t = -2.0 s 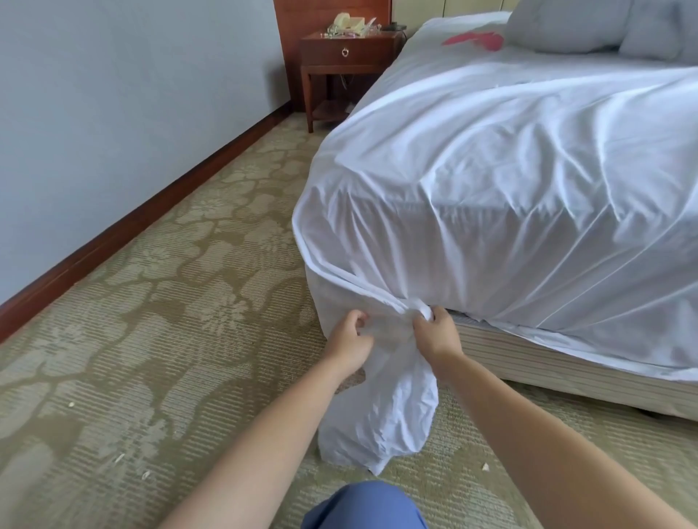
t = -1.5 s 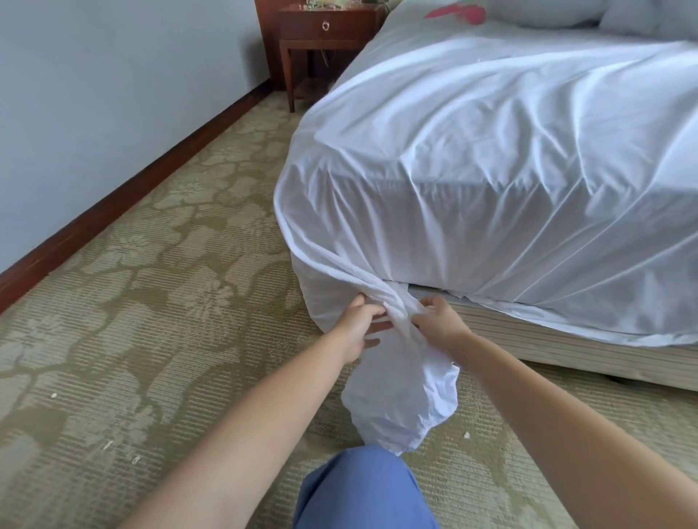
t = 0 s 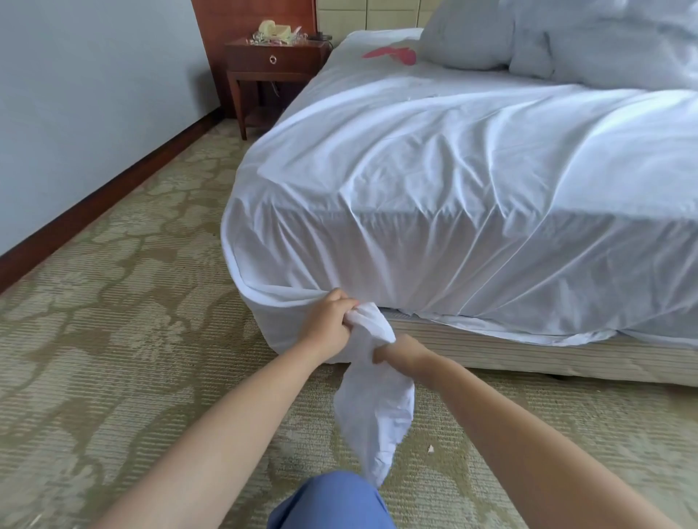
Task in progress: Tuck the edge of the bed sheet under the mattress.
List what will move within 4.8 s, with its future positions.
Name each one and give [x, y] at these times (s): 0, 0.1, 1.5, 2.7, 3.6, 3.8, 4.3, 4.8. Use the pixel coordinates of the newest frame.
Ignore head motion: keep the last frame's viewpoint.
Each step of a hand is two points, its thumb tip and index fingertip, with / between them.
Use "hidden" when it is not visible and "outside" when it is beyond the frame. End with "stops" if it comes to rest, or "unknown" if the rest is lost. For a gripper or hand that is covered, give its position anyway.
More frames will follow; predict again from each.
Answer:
white bed sheet: [447, 202] [446, 202] [432, 204] [450, 203] [438, 204] [430, 205] [426, 209] [434, 213]
left hand: [347, 317]/[359, 306] [338, 330]/[357, 312] [324, 285]/[329, 267] [354, 322]/[357, 324] [351, 337]/[371, 305] [347, 332]/[372, 298] [357, 323]/[366, 306] [357, 308]/[376, 301]
right hand: [375, 361]/[379, 358] [385, 356]/[386, 354] [355, 317]/[357, 319] [425, 324]/[409, 315] [401, 344]/[383, 310] [393, 340]/[382, 302] [387, 320]/[382, 310] [386, 325]/[379, 320]

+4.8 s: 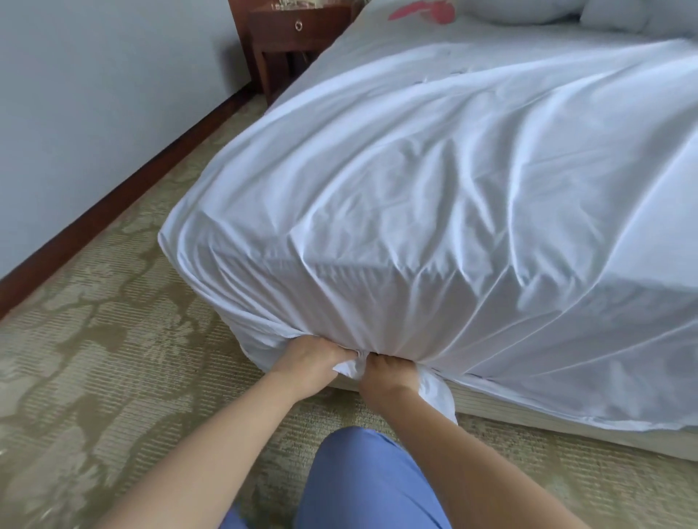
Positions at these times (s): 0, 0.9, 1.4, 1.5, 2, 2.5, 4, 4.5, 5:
white bed sheet: [447, 235] [459, 228] [442, 233] [441, 231] [435, 229] [431, 228] [428, 229] [433, 234] [429, 228]
left hand: [340, 353]/[366, 342] [329, 381]/[334, 380] [335, 380]/[349, 374] [332, 373]/[356, 346] [323, 371]/[355, 339] [328, 368]/[352, 339] [335, 382]/[361, 346] [376, 374]/[389, 369] [377, 385]/[401, 370]
right hand: [377, 371]/[372, 360] [401, 403]/[379, 372] [380, 405]/[368, 384] [384, 404]/[372, 377] [368, 403]/[369, 361] [367, 387]/[364, 350] [399, 385]/[417, 381] [425, 376]/[420, 370] [418, 393]/[432, 385]

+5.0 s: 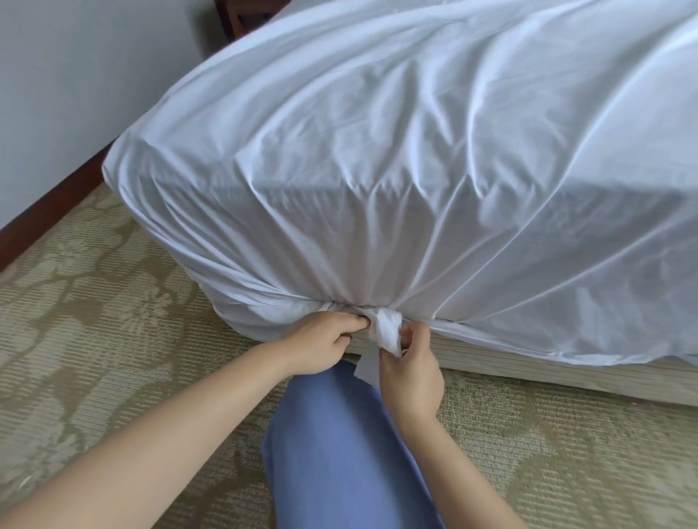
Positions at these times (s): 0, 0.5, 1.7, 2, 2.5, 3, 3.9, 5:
white bed sheet: [398, 169] [400, 173] [401, 177] [402, 177] [405, 174] [414, 170] [402, 171] [400, 165]
left hand: [348, 334]/[373, 321] [379, 316]/[380, 313] [353, 344]/[375, 326] [349, 336]/[367, 322] [356, 350]/[383, 311] [330, 342]/[349, 326] [259, 341]/[276, 321] [268, 340]/[274, 301]
right hand: [389, 340]/[403, 331] [414, 333]/[427, 322] [396, 360]/[408, 332] [401, 356]/[408, 331] [406, 339]/[402, 336] [379, 361]/[383, 331] [321, 351]/[313, 328] [291, 333]/[282, 290]

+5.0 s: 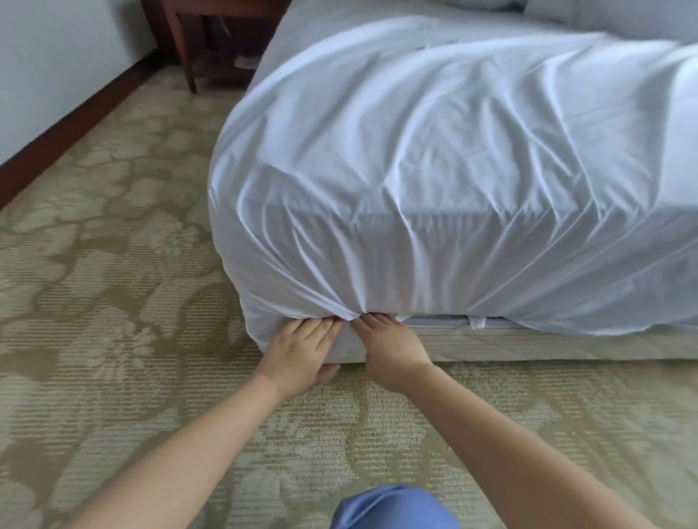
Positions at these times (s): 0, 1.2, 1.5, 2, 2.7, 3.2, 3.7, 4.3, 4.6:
left hand: [337, 363]/[330, 322] [325, 322]/[331, 328] [328, 325]/[338, 321] [336, 322]/[351, 313] [339, 327]/[349, 316] [346, 331]/[359, 321] [343, 317]/[355, 315] [339, 341]/[350, 327] [346, 329]/[354, 322]
right hand: [365, 352]/[345, 310] [407, 364]/[400, 335] [386, 375]/[381, 327] [419, 370]/[414, 325] [367, 368]/[383, 327] [370, 367]/[377, 326] [368, 356]/[381, 325] [369, 356]/[371, 333] [382, 365]/[366, 330]

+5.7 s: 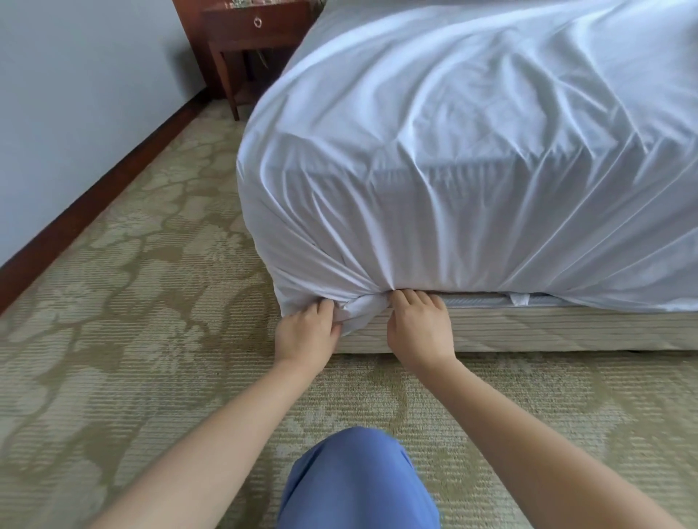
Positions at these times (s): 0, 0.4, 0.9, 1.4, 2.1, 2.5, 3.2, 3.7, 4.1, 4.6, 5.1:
white bed sheet: [474, 147] [469, 150] [456, 154] [452, 152] [457, 155] [456, 155] [456, 152] [445, 157] stops
left hand: [339, 328]/[327, 314] [318, 310]/[315, 304] [303, 303]/[299, 300] [300, 291]/[306, 284] [346, 308]/[340, 303] [339, 297]/[319, 292] [351, 295]/[331, 305] [352, 291]/[331, 302] [350, 297]/[337, 302] [350, 294]/[330, 302] [343, 294]/[337, 308]
right hand: [401, 332]/[397, 317] [388, 337]/[394, 316] [360, 324]/[362, 325] [346, 307]/[343, 306] [386, 300]/[392, 307] [386, 303]/[392, 320] [382, 298]/[383, 297] [379, 302]/[385, 306] [372, 299]/[374, 302] [370, 291]/[372, 302] [369, 302]/[375, 301]

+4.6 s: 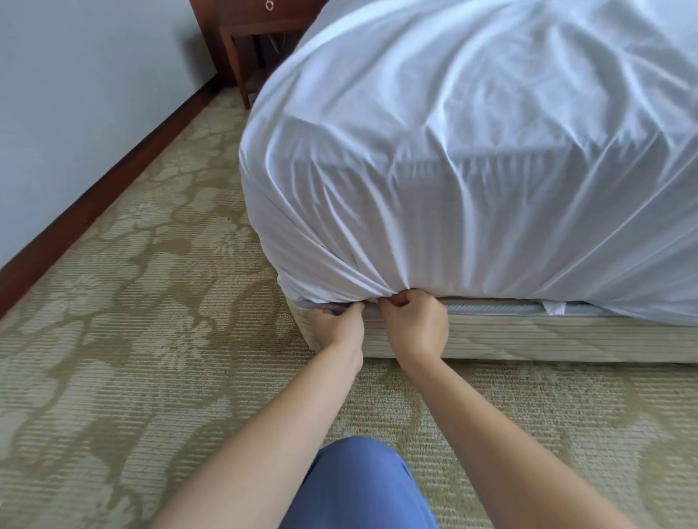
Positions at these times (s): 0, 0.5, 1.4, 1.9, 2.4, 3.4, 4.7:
white bed sheet: [480, 147] [479, 145] [545, 139] [535, 138] [565, 135] [645, 141] [693, 144]
left hand: [363, 297]/[342, 305] [356, 297]/[349, 312] [396, 299]/[376, 309] [400, 297]/[393, 316] [506, 318]/[510, 320] [616, 329]/[610, 282] [688, 349]/[672, 305]
right hand: [385, 294]/[387, 307] [384, 307]/[391, 305] [460, 342]/[449, 286] [503, 334]/[521, 287] [542, 335]/[530, 290] [653, 327]/[628, 301] outside

